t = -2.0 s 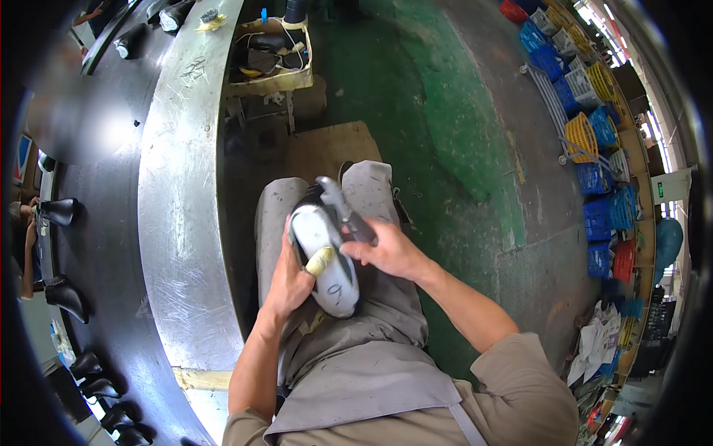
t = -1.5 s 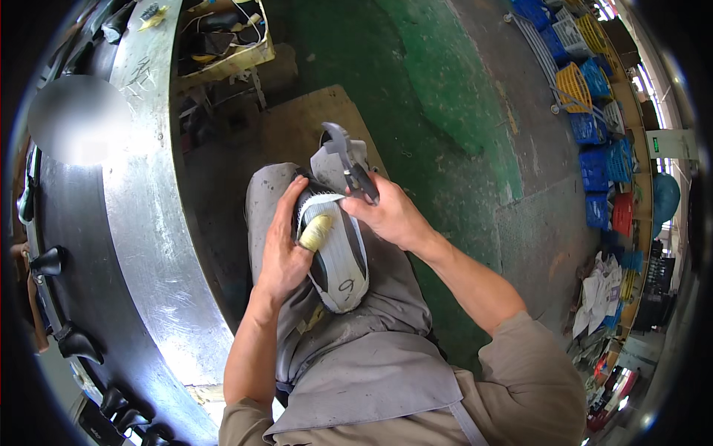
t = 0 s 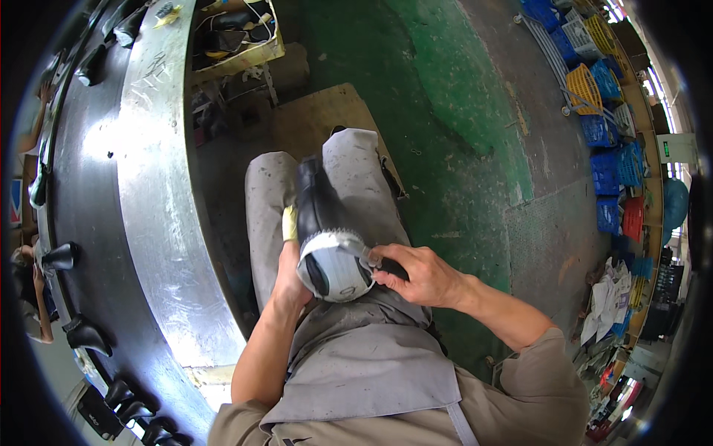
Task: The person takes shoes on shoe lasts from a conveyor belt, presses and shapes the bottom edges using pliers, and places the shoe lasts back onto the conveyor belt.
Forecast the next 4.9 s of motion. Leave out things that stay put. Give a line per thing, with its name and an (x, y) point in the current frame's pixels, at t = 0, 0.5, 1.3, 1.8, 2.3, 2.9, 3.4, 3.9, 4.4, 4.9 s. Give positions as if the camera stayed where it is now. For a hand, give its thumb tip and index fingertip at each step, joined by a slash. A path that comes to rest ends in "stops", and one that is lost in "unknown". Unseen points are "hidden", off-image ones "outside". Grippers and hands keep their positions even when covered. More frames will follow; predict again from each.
black shoe on a green last: (329, 240) (338, 216) (318, 211) (332, 225) (331, 226) (337, 227) (305, 197) (342, 217) stops
metal lasting pliers: (377, 265) (401, 310) (401, 310) (401, 310) (401, 310) (398, 305) (379, 292) (421, 181) (403, 177) (362, 200)
left hand: (288, 215)/(331, 218) (289, 190)/(323, 181) (272, 177)/(308, 176) (311, 190)/(299, 181) (321, 189)/(298, 185) (321, 185)/(288, 185) (260, 149)/(285, 140) (335, 189)/(314, 149) (314, 194)/(312, 158) (316, 188)/(314, 159)
right hand: (378, 278)/(377, 255) (378, 190)/(333, 202) (349, 191)/(326, 187) (359, 257)/(354, 239) (373, 256)/(359, 234) (411, 313)/(431, 303) (391, 308)/(388, 287) (425, 202)/(400, 207) (394, 207)/(384, 222) (365, 226)/(370, 234)

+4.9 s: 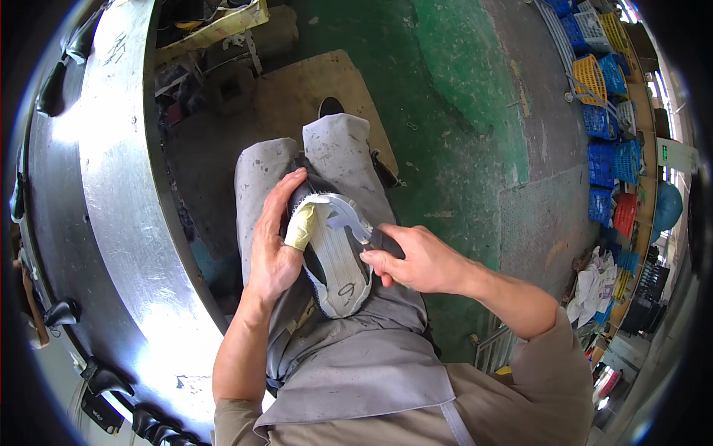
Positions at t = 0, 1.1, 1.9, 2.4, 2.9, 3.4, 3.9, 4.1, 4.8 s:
black shoe on a green last: (332, 248) (338, 237) (335, 226) (332, 224) (342, 237) (334, 240) (337, 237) stops
metal lasting pliers: (362, 229) (381, 254) (359, 273) (352, 259) (342, 281) (347, 276) (372, 304) (388, 302) (345, 219)
left hand: (307, 213)/(304, 174) (350, 290)/(296, 232) (355, 271)/(301, 226) (350, 270)/(293, 231) (316, 258)/(306, 227) (303, 253)/(302, 221) (331, 240)/(294, 212) (329, 242)/(291, 213) (340, 241)/(292, 212)
right hand: (365, 259)/(368, 261) (389, 256)/(396, 257) (387, 278)/(375, 256) (394, 255)/(375, 234) (388, 268)/(395, 257) (366, 284)/(373, 263) (363, 300)/(368, 309) (377, 297)/(377, 299) (353, 221)/(361, 201)

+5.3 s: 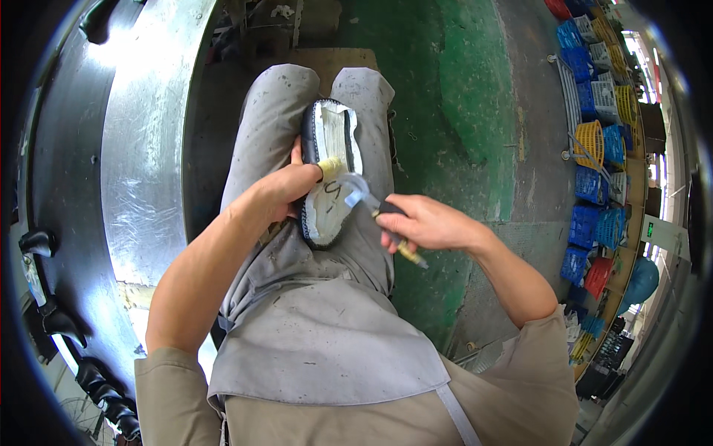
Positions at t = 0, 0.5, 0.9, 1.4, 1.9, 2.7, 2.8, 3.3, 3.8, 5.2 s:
black shoe on a green last: (330, 173) (334, 173) (327, 168) (332, 173) (302, 164) (344, 129) (351, 130) (334, 126) stops
metal lasting pliers: (375, 209) (358, 217) (395, 240) (345, 178) (425, 151) (368, 134) (370, 140) (341, 134) (345, 128) (360, 48)
left hand: (336, 167)/(299, 139) (340, 168)/(302, 139) (335, 164)/(291, 137) (322, 208)/(298, 163) (259, 167)/(270, 129) (326, 159)/(320, 109) (334, 164)/(327, 111) (307, 117)/(320, 108) (330, 123)/(310, 94) (328, 132)/(300, 90)
right hand: (381, 218)/(386, 228) (362, 234)/(373, 226) (397, 256)/(402, 251) (350, 188)/(364, 176) (420, 156)/(412, 163) (382, 158)/(385, 145) (390, 164)/(391, 148) (351, 155)/(361, 140) (354, 150)/(366, 145) (368, 72)/(369, 91)

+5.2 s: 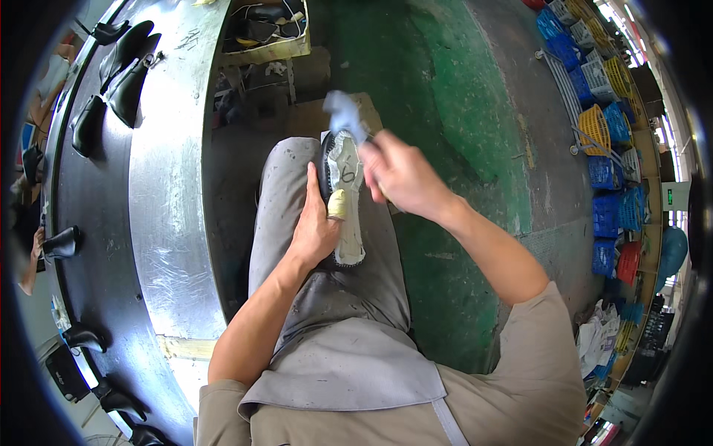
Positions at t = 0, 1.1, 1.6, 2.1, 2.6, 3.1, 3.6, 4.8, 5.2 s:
black shoe on a green last: (342, 198) (337, 192) (335, 183) (317, 177) (312, 199) (301, 193) (111, 268) (115, 296) (115, 296)
metal lasting pliers: (351, 125) (343, 155) (333, 194) (375, 181) (376, 206) (392, 202) (356, 183) (360, 185) (351, 181)
black ankle boot on a last: (87, 125) (87, 125) (87, 125) (87, 125) (87, 125) (87, 125) (87, 125) (85, 139) (73, 161)
left hand: (339, 203)/(305, 166) (338, 211)/(307, 166) (282, 164)/(318, 162) (303, 153)/(315, 151) (294, 161)/(322, 169) (276, 156)/(310, 165) (81, 274)/(95, 262) (98, 164)/(88, 175) (89, 213)/(88, 206)
right hand: (363, 149)/(369, 165) (351, 176)/(368, 186) (347, 213)/(360, 206) (373, 182)/(371, 198) (376, 213)/(378, 228) (393, 212)/(383, 215) (356, 187)/(353, 196) (359, 189)/(357, 200) (351, 185)/(350, 196)

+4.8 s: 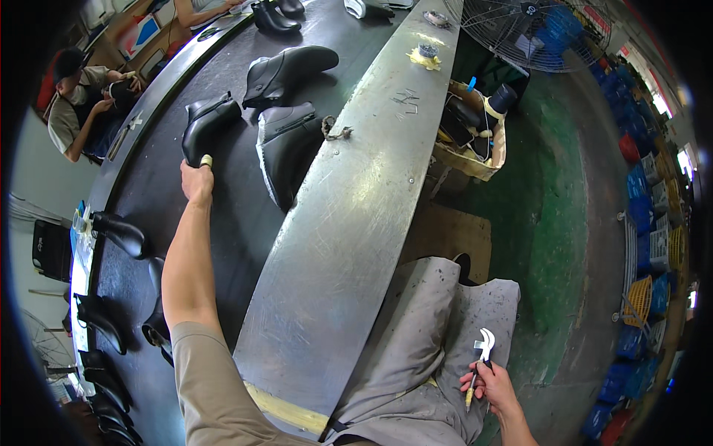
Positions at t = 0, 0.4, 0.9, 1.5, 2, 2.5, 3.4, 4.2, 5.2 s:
metal lasting pliers: (482, 359) (479, 354) (475, 350) (482, 352) (508, 336) (503, 339) (522, 334) (504, 333) (381, 320)
black ankle boot on a last: (207, 126) (191, 173) (317, 322) (391, 354) (481, 363) (485, 341) (484, 336) (492, 323) (268, 341)
left hand: (206, 158)/(186, 158) (176, 224)/(176, 210) (302, 383)/(309, 361) (339, 360)/(306, 307) (477, 312)/(477, 301) (456, 330)/(462, 309) (466, 358)/(457, 306) (448, 269)/(473, 279) (220, 308)/(246, 291)
right hand: (481, 364)/(472, 368) (479, 360)/(470, 364) (477, 351)/(464, 354) (483, 353)/(469, 356) (503, 345)/(498, 332) (499, 343)/(492, 334) (518, 350)/(508, 344) (500, 338)/(484, 337) (373, 353)/(367, 344)

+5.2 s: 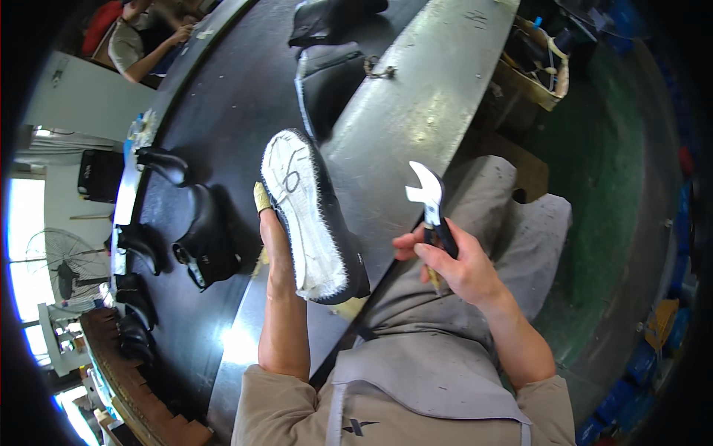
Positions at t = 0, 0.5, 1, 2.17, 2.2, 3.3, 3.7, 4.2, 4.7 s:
metal lasting pliers: (432, 214) (462, 215) (482, 238) (562, 214) (568, 221) (525, 277) (517, 276) (530, 268) (509, 273)
black ankle boot on a last: (310, 217) (221, 166) (216, 191) stops
black ankle boot on a last: (329, 87) (329, 87) (326, 79) (541, 229) (546, 233) (527, 252) (523, 253) (526, 246) (521, 259)
left hand: (266, 193)/(296, 178) (220, 162)/(210, 146) (317, 108)/(291, 99) (491, 279)/(490, 217) (496, 286)/(497, 218) (503, 284)/(504, 227) (499, 285)/(506, 227) (509, 295)/(505, 229) (500, 241)/(501, 227)
right hand: (419, 249)/(414, 240) (456, 240)/(448, 223) (478, 255)/(469, 240) (544, 242)/(548, 227) (549, 244)/(554, 231) (528, 299)/(527, 292) (527, 298)/(527, 286) (547, 296)/(550, 290) (506, 296)/(517, 293)

